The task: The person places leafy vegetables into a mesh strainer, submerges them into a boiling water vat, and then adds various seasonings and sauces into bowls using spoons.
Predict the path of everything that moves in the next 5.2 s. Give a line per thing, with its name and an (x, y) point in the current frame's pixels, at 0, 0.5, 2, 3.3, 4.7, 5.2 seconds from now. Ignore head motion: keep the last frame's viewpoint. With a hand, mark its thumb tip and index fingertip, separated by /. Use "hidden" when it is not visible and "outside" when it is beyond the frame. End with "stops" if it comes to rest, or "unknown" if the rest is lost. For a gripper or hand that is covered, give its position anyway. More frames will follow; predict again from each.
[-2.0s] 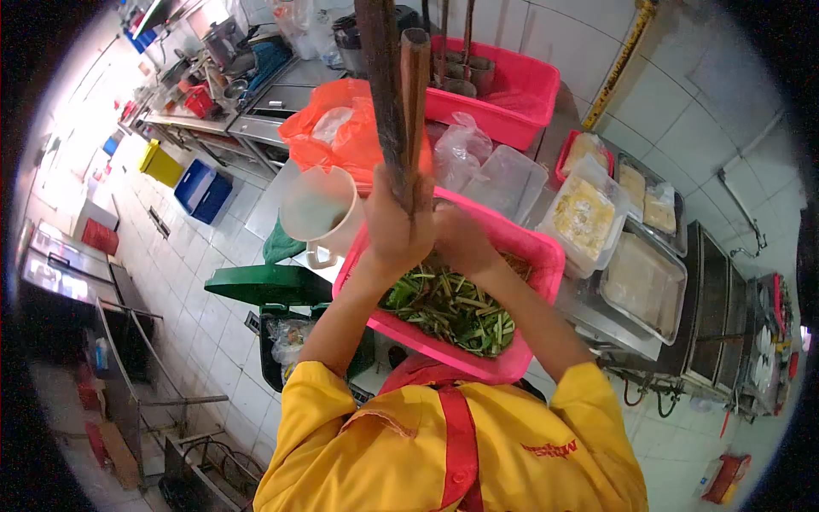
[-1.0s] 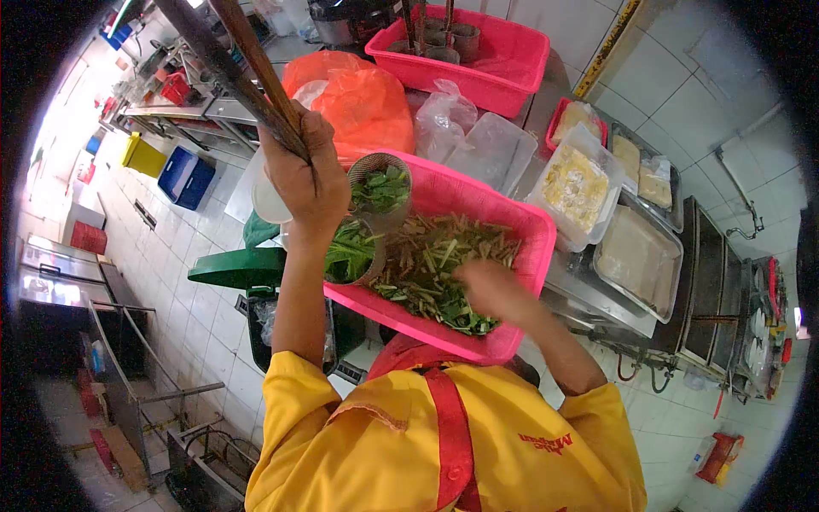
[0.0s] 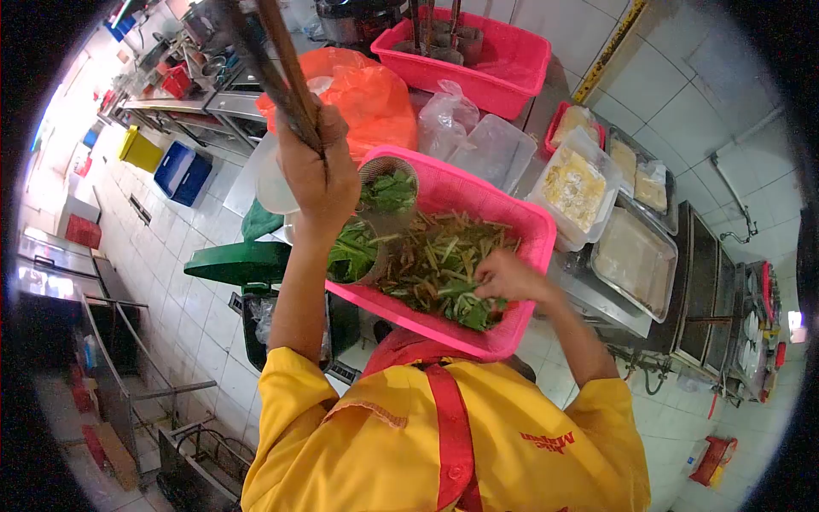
pair of long-handled mesh strainers: (352, 207) (416, 190) (409, 180) (390, 202) (355, 200) (374, 199)
portion of chopped leafy greens: (388, 192) hidden (439, 210) (419, 198) (385, 185) (403, 184)
left hand: (331, 112)/(319, 113) (438, 148)/(426, 149) (432, 126)/(418, 129) (402, 107)/(382, 99) (337, 98)/(329, 97) (367, 99)/(353, 99)
right hand: (479, 295)/(482, 283) (441, 216)/(441, 200) (447, 210)/(433, 193) (493, 233)/(485, 220) (486, 247)/(483, 227) (468, 233)/(458, 221)

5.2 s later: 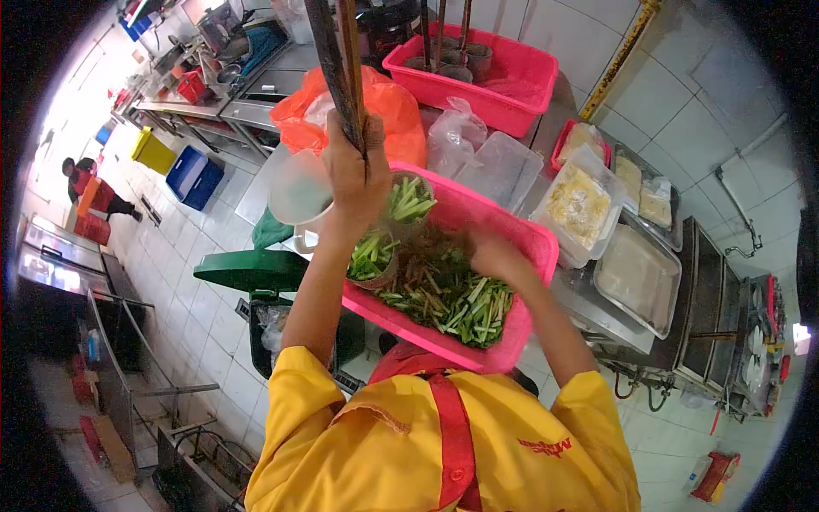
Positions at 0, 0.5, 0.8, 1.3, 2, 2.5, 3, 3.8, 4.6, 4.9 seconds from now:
pair of long-handled mesh strainers: (381, 215) (378, 215) (421, 188) (425, 184) (423, 177) (434, 159) (374, 216) (366, 213) (369, 213) (393, 200)
portion of chopped leafy greens: (409, 201) (406, 204) (447, 226) (451, 219) hidden hidden (399, 206) (391, 208) (398, 211) (426, 230)
left hand: (377, 119)/(364, 119) (376, 129)/(369, 126) (439, 143)/(422, 132) (447, 143)/(431, 136) (444, 164)/(433, 145) (431, 171)/(427, 142) (380, 136)/(363, 134) (365, 138)/(358, 139) (376, 140)/(363, 139) (406, 136)/(390, 130)
right hand: (473, 249)/(463, 236) (477, 233)/(468, 215) (403, 266)/(396, 254) (413, 274)/(405, 261) (396, 273)/(393, 259) (405, 279)/(396, 265) (444, 281)/(441, 264) (473, 262)/(473, 250) (465, 250)/(460, 243) (448, 250)/(445, 240)

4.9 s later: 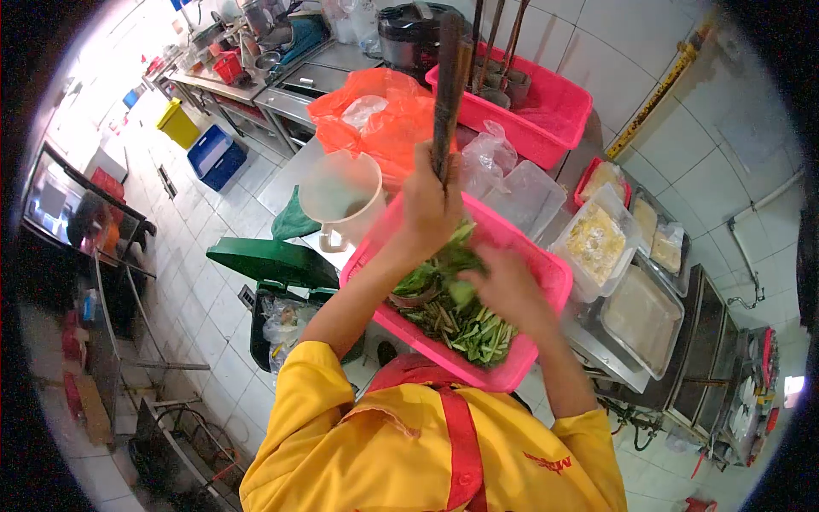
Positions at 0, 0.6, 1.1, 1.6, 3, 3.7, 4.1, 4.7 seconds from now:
pair of long-handled mesh strainers: (435, 218) (457, 217) (469, 215) (454, 227) (713, 446) (729, 387) (742, 371) (762, 358)
portion of chopped leafy greens: (457, 250) (485, 240) (483, 243) (481, 246) (703, 457) (726, 394) (737, 374) (759, 361)
left hand: (457, 158)/(442, 149) (481, 179)/(470, 170) (488, 181)/(482, 186) (467, 169)/(459, 171) (749, 431)/(739, 420) (745, 374)/(737, 372) (760, 361)/(747, 355) (779, 334)/(778, 337)
right hand: (475, 272)/(473, 261) (469, 284)/(458, 273) (476, 252)/(474, 241) (503, 265)/(498, 235) outside (651, 483)/(651, 484) (712, 460)/(712, 461) (709, 446)/(712, 446)

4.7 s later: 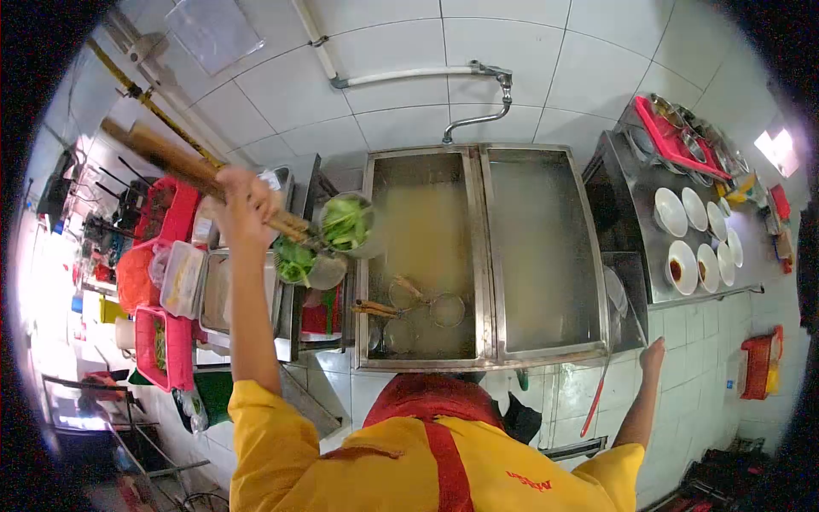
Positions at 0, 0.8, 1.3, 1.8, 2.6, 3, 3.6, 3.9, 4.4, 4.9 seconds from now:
pair of long-handled mesh strainers: (292, 228) (406, 189) (419, 204) (426, 205) (422, 206) (420, 207) (416, 215) (418, 213) (422, 210) (423, 217)
long thin metal tongs: (635, 317) (600, 339) (437, 258) (434, 260) (433, 263) (432, 262) (425, 260) (462, 254) (454, 255) (430, 255)
portion of chopped leafy greens: (344, 223) (427, 208) (436, 217) (442, 220) (441, 216) (440, 220) (440, 224) stops
left hand: (231, 169)/(232, 179) (420, 160)/(410, 182) (435, 176)/(424, 193) (438, 184)/(425, 188) (440, 191)/(430, 198) (435, 196)/(420, 208) (429, 204)/(420, 212) (435, 198)/(424, 209) (433, 193)/(424, 208) (435, 197)/(430, 202)
right hand: (648, 342)/(658, 338) (613, 396)/(615, 386) (475, 304)/(465, 277) (452, 292)/(452, 273) (445, 290)/(448, 293) (443, 289)/(444, 292) (449, 299)/(451, 298) (474, 287)/(478, 279) (449, 285)/(455, 283) (435, 280)/(437, 282)

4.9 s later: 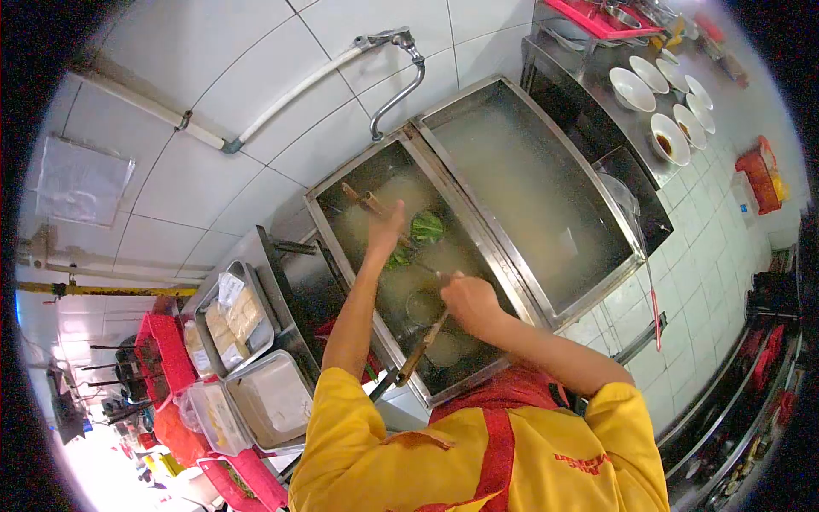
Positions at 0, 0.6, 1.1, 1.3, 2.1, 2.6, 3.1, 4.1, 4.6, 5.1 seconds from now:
pair of long-handled mesh strainers: (399, 230) (401, 238) (394, 235) (392, 231) (396, 250) (395, 247) (393, 248) (404, 240) (396, 236) (396, 236)
long thin metal tongs: (433, 271) (424, 279) (434, 278) (492, 248) (369, 200) (388, 203) (399, 204) (447, 274) (423, 281) (407, 284)
portion of chopped leafy greens: (426, 228) (427, 228) (425, 227) (423, 230) (393, 263) (394, 262) (393, 262) (424, 238) stops
left hand: (400, 205)/(397, 210) (389, 204)/(385, 221) (373, 193)/(376, 221) (366, 181)/(369, 211) (385, 218)/(385, 250) (384, 223)/(392, 241) (382, 220)/(390, 239) (395, 222)/(388, 231) (364, 270)/(328, 232) (330, 402)/(333, 393)
right hand: (454, 296)/(457, 296) (447, 305)/(449, 304) (469, 296)/(472, 298) (508, 263)/(511, 265) (383, 176)/(385, 176) (395, 181)/(393, 183) (420, 170)/(415, 173) (501, 272)/(488, 266) (453, 289)/(449, 285) (437, 295)/(440, 295)

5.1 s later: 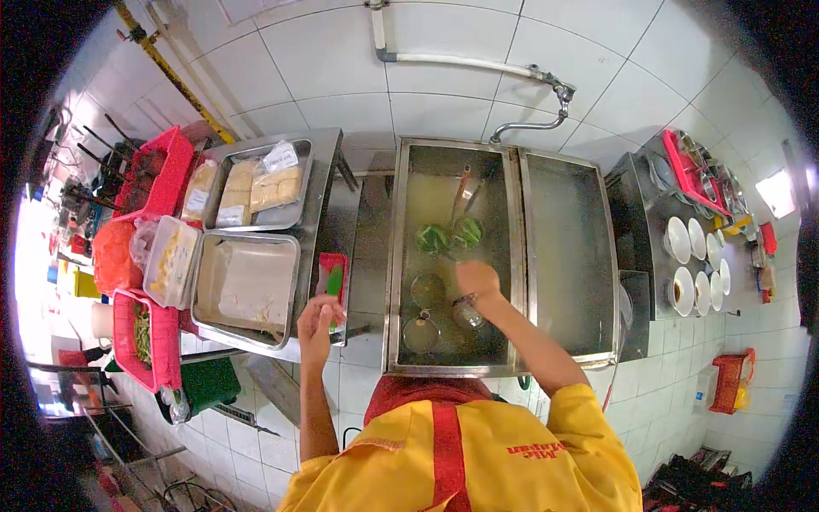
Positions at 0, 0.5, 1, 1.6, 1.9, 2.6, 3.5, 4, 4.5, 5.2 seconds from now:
long thin metal tongs: (449, 257) (464, 263) (451, 251) (446, 254) (449, 259) (513, 262) (480, 252) (484, 252) (489, 261) (648, 326)
left hand: (328, 305)/(335, 301) (303, 336)/(313, 332) (296, 343)/(306, 337) (302, 340)/(313, 336) (300, 344)/(311, 341) (310, 341)/(322, 338) (315, 334)/(327, 331) (318, 333)/(330, 332) (311, 334)/(324, 333) (335, 314)/(347, 320)
right hand: (467, 281)/(468, 283) (494, 288)/(492, 283) (463, 260)/(465, 260) (462, 265)/(464, 264) (470, 276)/(473, 276) (534, 283)/(534, 283) (493, 268)/(492, 269) (498, 270)/(498, 273) (505, 277)/(506, 279) (651, 364)/(655, 350)

